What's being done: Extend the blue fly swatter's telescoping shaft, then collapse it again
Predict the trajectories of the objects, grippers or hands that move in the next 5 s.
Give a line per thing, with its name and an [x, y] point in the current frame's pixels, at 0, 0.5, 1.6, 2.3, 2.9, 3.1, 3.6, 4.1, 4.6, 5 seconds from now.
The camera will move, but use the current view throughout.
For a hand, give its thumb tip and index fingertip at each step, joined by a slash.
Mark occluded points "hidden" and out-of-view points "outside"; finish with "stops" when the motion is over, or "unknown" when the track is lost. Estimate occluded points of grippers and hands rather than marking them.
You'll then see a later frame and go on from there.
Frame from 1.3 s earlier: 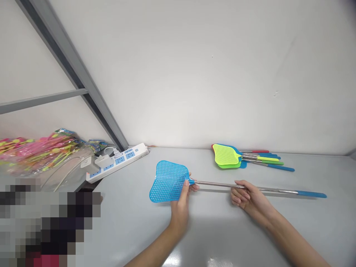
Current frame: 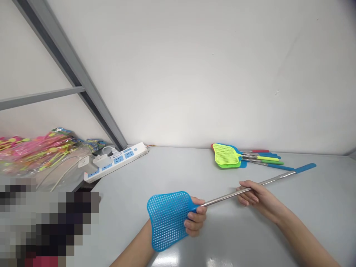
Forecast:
blue telescoping fly swatter: [229, 196] [230, 200] [231, 201] [231, 204] [229, 200] [227, 197] [230, 192] [234, 193] [228, 197] [224, 200]
left hand: [201, 202]/[200, 212] [202, 206]/[195, 212] [205, 207]/[196, 213] [207, 209]/[199, 216] [210, 206]/[201, 215] [209, 204]/[201, 214] [200, 191]/[219, 206] [198, 190]/[223, 203] [202, 198]/[215, 210] [206, 205]/[207, 214]
right hand: [241, 182]/[260, 200] [238, 189]/[257, 211] [234, 193]/[249, 216] [230, 197]/[244, 221] [231, 185]/[235, 210] [234, 181]/[233, 195] [260, 168]/[258, 173] [273, 168]/[275, 170] [266, 171]/[273, 179] [262, 172]/[269, 180]

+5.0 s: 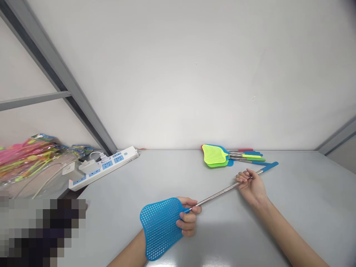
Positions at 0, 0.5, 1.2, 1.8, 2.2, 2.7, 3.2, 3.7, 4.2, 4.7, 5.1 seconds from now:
blue telescoping fly swatter: [211, 197] [210, 199] [211, 197] [217, 187] [218, 186] [216, 187] [215, 192] [214, 191] [209, 186] [200, 177] [200, 179]
left hand: [194, 203]/[194, 211] [195, 200]/[191, 211] [194, 196]/[195, 210] [187, 192]/[201, 193] [183, 185]/[197, 180] [185, 186]/[201, 185] [187, 185]/[201, 185] [188, 187]/[202, 185] [177, 183]/[185, 178] [177, 182]/[180, 171] [179, 182]/[178, 177]
right hand: [245, 169]/[250, 176] [241, 172]/[249, 179] [242, 173]/[250, 179] [250, 172]/[258, 177] [251, 172]/[259, 177] [250, 171]/[257, 177] [248, 172]/[256, 178] [247, 173]/[255, 178] [244, 174]/[251, 179] [237, 174]/[239, 172] [237, 175]/[237, 172]

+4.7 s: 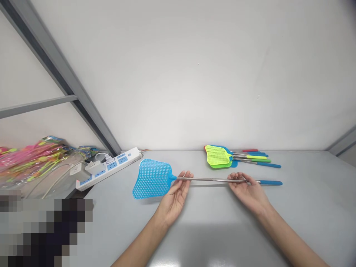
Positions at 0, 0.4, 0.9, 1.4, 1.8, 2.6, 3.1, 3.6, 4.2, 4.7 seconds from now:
blue telescoping fly swatter: [204, 179] [203, 180] [204, 180] [205, 180] [205, 181] [206, 181] [207, 180] [216, 187] [217, 192] [216, 193]
left hand: [180, 183]/[183, 172] [182, 184]/[181, 178] [183, 185]/[181, 178] [183, 184]/[181, 178] [182, 182]/[182, 178] [178, 181]/[178, 177] [164, 175]/[169, 171] [174, 183]/[176, 177] [175, 191]/[177, 184] [174, 192]/[177, 185]
right hand: [242, 176]/[244, 174] [241, 177]/[242, 173] [241, 177]/[243, 174] [241, 177]/[243, 174] [241, 178]/[243, 174] [240, 180]/[241, 175] [241, 177]/[241, 173] [248, 180]/[258, 187] [250, 181]/[260, 190] [249, 182]/[258, 193]

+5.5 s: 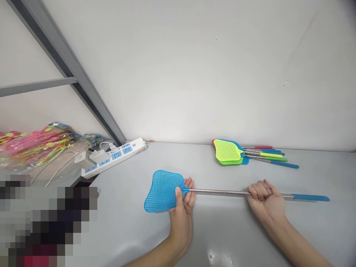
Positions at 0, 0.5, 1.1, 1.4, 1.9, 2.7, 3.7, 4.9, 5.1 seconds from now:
blue telescoping fly swatter: [226, 192] [227, 194] [227, 195] [226, 195] [227, 193] [211, 188] [211, 197] stops
left hand: [181, 188]/[184, 180] [182, 189]/[185, 181] [184, 190]/[188, 183] [185, 191]/[189, 184] [186, 189]/[189, 181] [184, 180]/[191, 175] [192, 181]/[205, 176] [200, 185]/[213, 181] [194, 183]/[208, 179]
right hand: [263, 182]/[271, 195] [262, 182]/[269, 196] [261, 183]/[268, 197] [260, 182]/[268, 197] [258, 181]/[266, 193] [246, 180]/[248, 181] [230, 190]/[221, 192] [227, 192]/[210, 193] [227, 190]/[210, 190]

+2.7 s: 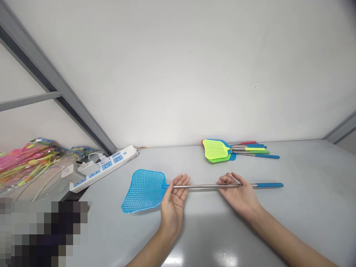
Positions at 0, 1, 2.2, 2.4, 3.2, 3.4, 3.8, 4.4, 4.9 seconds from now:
blue telescoping fly swatter: [200, 186] [199, 194] [203, 195] [201, 194] [200, 193] [200, 193] [200, 193] [202, 194] [207, 192]
left hand: [173, 181]/[181, 176] [181, 181]/[193, 175] [188, 184]/[200, 179] [182, 182]/[196, 178] [179, 181]/[193, 178] [179, 181]/[194, 178] [180, 182]/[195, 179] [186, 184]/[201, 185] [184, 182]/[190, 196]
right hand: [231, 175]/[233, 176] [216, 185]/[208, 188] [213, 187]/[198, 190] [213, 186]/[198, 188] [213, 186]/[198, 187] [213, 185]/[199, 188] [213, 186]/[200, 190] [214, 187]/[206, 189] [216, 185]/[216, 201]

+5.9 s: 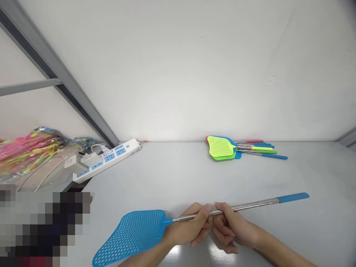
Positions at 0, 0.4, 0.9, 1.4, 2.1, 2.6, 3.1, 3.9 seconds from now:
blue telescoping fly swatter: [212, 213] [214, 215] [208, 205] [212, 192] [216, 198] [219, 201] [221, 204] [220, 197]
left hand: [211, 205]/[203, 232] [214, 206]/[206, 238] [206, 195]/[202, 220] [186, 182]/[191, 202] [196, 190]/[198, 215] [200, 193]/[200, 219] [201, 195]/[202, 223] [208, 194]/[209, 209]
right hand: [216, 204]/[231, 233] [215, 204]/[232, 240] [213, 194]/[226, 217] [229, 177]/[235, 202] [224, 189]/[234, 213] [221, 192]/[230, 220] [218, 194]/[228, 230] [215, 188]/[218, 210]

